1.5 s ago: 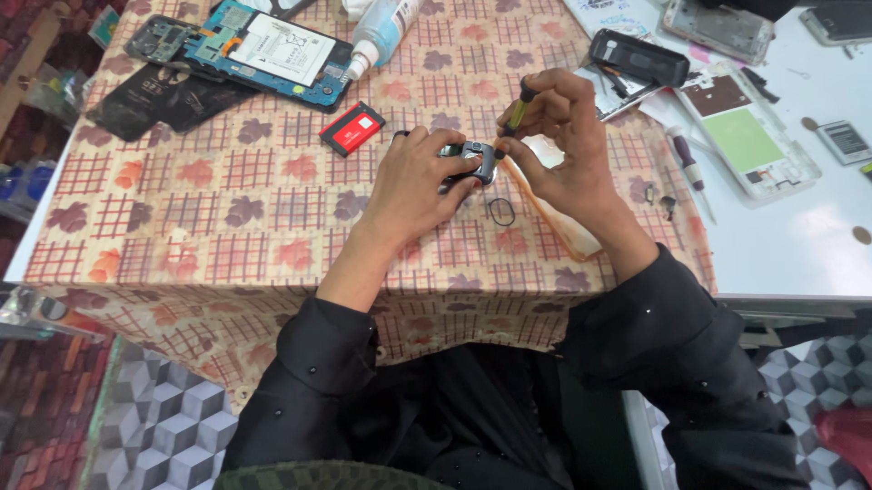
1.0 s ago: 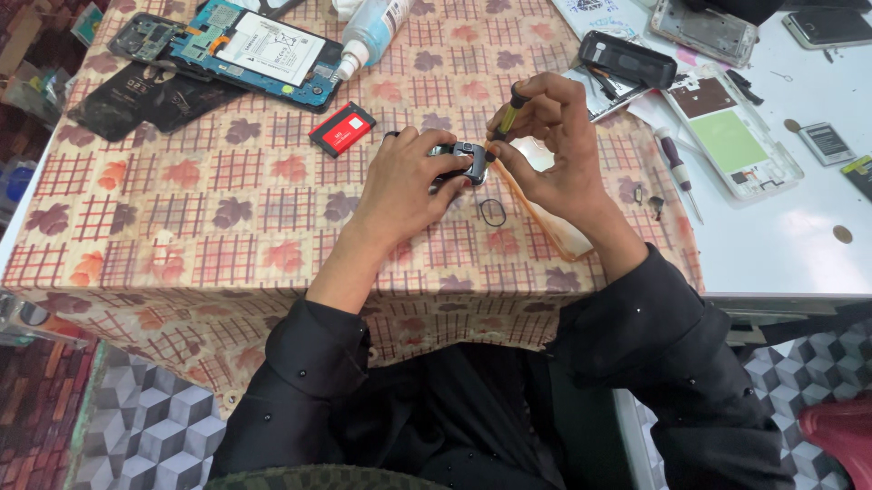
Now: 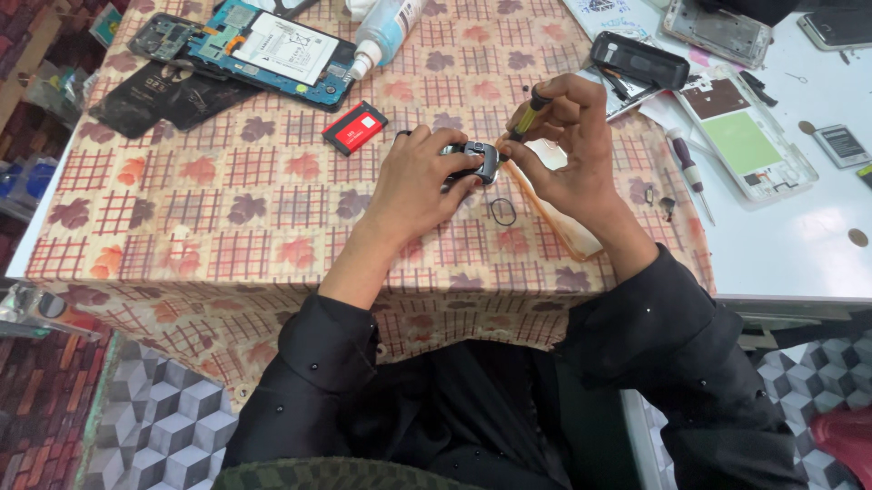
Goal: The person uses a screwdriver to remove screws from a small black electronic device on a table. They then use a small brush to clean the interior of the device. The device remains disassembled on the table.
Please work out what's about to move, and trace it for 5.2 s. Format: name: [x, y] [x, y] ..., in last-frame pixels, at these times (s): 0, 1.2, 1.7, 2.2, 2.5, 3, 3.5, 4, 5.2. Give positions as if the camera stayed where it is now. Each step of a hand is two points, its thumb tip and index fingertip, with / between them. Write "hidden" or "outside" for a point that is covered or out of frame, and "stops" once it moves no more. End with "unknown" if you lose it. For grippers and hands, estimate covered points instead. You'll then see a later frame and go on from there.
small black keypad phone: [450, 155] [442, 158] [442, 157] [441, 158] [443, 158] [445, 139] [443, 132] [421, 143] [440, 167]
green and black screwdriver: [523, 122] [521, 122] [521, 122] [505, 143] [524, 123] [538, 112] [525, 134] [525, 129] [509, 146]
left hand: [475, 184]/[476, 166] [471, 186]/[474, 153] [471, 187]/[472, 154] [471, 188]/[470, 159] [472, 187]/[474, 151] [465, 165]/[470, 142] [471, 160]/[467, 145] [449, 154]/[431, 140] [432, 153]/[436, 144]
right hand: [504, 143]/[543, 93] [498, 150]/[540, 99] [499, 152]/[538, 100] [491, 168]/[519, 121] [502, 151]/[543, 99] [541, 125]/[565, 43] [504, 159]/[504, 96] [521, 130]/[511, 104] [503, 154]/[526, 123]

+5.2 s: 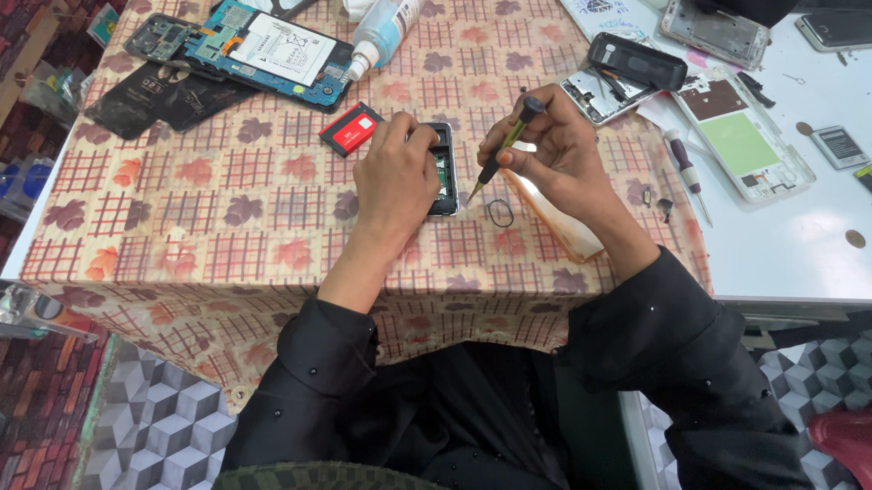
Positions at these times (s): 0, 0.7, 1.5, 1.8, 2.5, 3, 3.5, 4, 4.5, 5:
small black keypad phone: [436, 169] [437, 168] [432, 159] [450, 164] [460, 171] [455, 181] [473, 189] [467, 200] [455, 167] [460, 183]
green and black screwdriver: [504, 147] [502, 148] [499, 154] [507, 148] [499, 203] [506, 191] [516, 185] [523, 193] [518, 200] [563, 165]
left hand: [427, 154]/[431, 145] [440, 157]/[444, 148] [428, 201]/[418, 183] [433, 208]/[427, 189] [441, 221]/[438, 201] [432, 200]/[437, 184] [435, 206]/[437, 175] [435, 204]/[454, 182] [442, 218]/[440, 191] [440, 232]/[442, 207]
right hand: [498, 155]/[521, 125] [497, 155]/[517, 126] [482, 176]/[476, 148] [476, 187]/[475, 134] [474, 201]/[469, 175] [478, 183]/[465, 163] [473, 173]/[467, 155] [476, 178]/[471, 166] [471, 188]/[472, 170] [517, 125]/[487, 116]

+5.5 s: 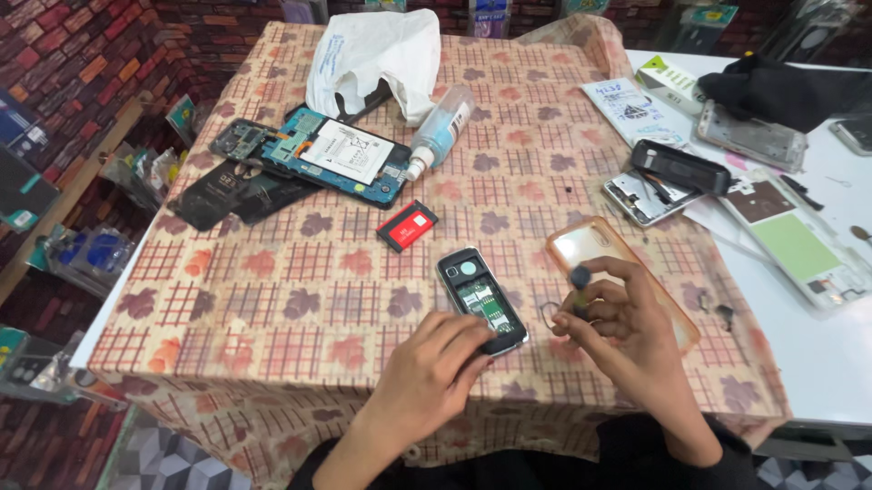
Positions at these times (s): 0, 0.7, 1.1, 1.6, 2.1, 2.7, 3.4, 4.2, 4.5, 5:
small black keypad phone: [482, 301] [487, 290] [480, 282] [485, 286] [470, 293] [464, 301] stops
green and black screwdriver: [580, 298] [586, 305] [589, 308] [555, 330] [562, 332] [569, 332] [560, 314] stops
left hand: [486, 363]/[488, 334] [490, 373]/[495, 328] [466, 352]/[474, 311] [471, 359]/[486, 317] [468, 363]/[491, 323] [474, 372]/[498, 324] [477, 370]/[497, 324] [477, 368]/[497, 324] [476, 370]/[497, 325] [479, 362]/[496, 320]
right hand: [572, 319]/[589, 270] [564, 328]/[632, 281] [554, 319]/[655, 289] [524, 339]/[605, 332] [526, 341]/[608, 341] [536, 337]/[616, 338] [542, 327]/[596, 292] [541, 319]/[599, 295] [556, 324]/[596, 299] [531, 329]/[593, 301]

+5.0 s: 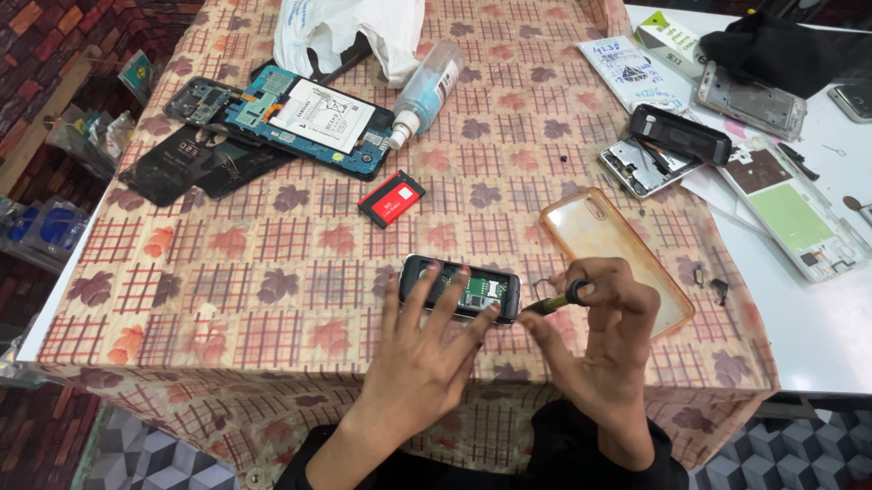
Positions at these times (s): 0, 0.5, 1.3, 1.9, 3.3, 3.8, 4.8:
green and black screwdriver: [556, 302] [541, 300] [562, 303] [536, 289] [576, 292] [614, 269] [696, 263]
left hand: [476, 350]/[492, 308] [467, 338]/[468, 310] [465, 337]/[462, 316] [463, 331]/[463, 320] stops
right hand: [528, 315]/[590, 284] [520, 318]/[564, 281] [553, 316]/[614, 285] [517, 299]/[533, 245] [561, 318]/[571, 296] [609, 277]/[600, 274] [693, 257]/[688, 254]

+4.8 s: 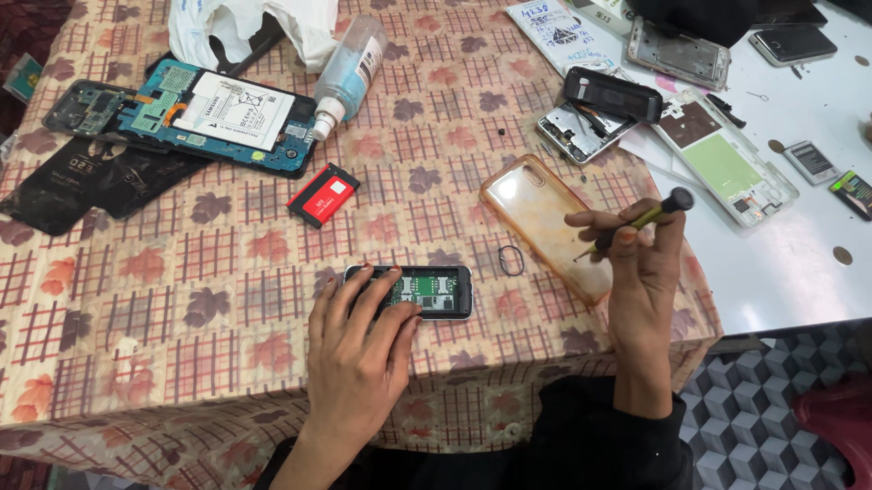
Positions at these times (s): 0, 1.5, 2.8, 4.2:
small black keypad phone: [407, 291] [408, 295] [425, 315] [440, 290]
green and black screwdriver: [632, 227] [577, 276] [583, 302] [562, 311]
left hand: [414, 324]/[407, 311] [411, 332]/[401, 313] [386, 338]/[391, 328] [395, 369]/[429, 314]
right hand: [628, 221]/[625, 218] [541, 279]/[594, 216] [574, 305]/[590, 272] [531, 322]/[600, 287]

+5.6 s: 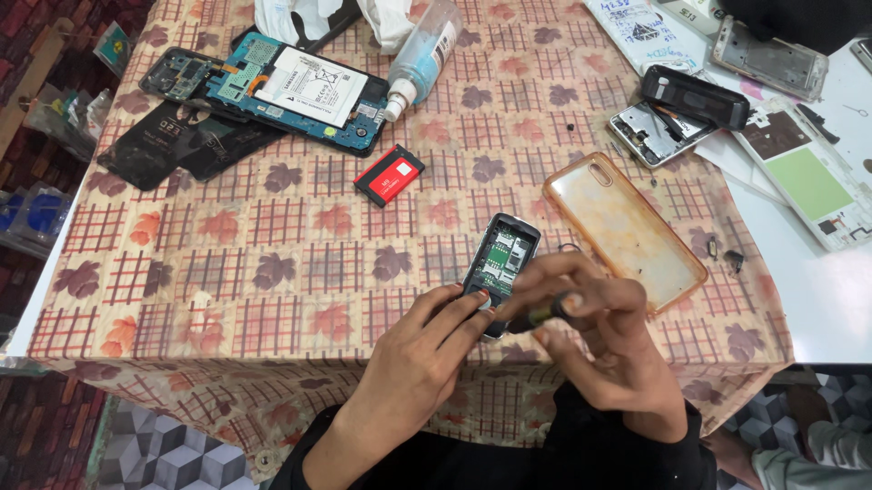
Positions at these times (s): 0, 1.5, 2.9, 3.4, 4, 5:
small black keypad phone: [496, 274] [493, 271] [493, 267] [494, 271] [495, 270] [467, 288]
green and black screwdriver: [540, 314] [536, 314] [573, 282] [702, 236] [692, 237] [607, 322]
left hand: [462, 346]/[484, 310] [478, 354]/[481, 319] [472, 348]/[484, 305] [472, 351]/[484, 309] [470, 349]/[482, 309] [472, 367]/[524, 315]
right hand: [539, 335]/[566, 299] [513, 346]/[568, 289] [559, 305]/[632, 246] [668, 242]/[771, 226] [661, 245]/[764, 224] [575, 324]/[666, 330]

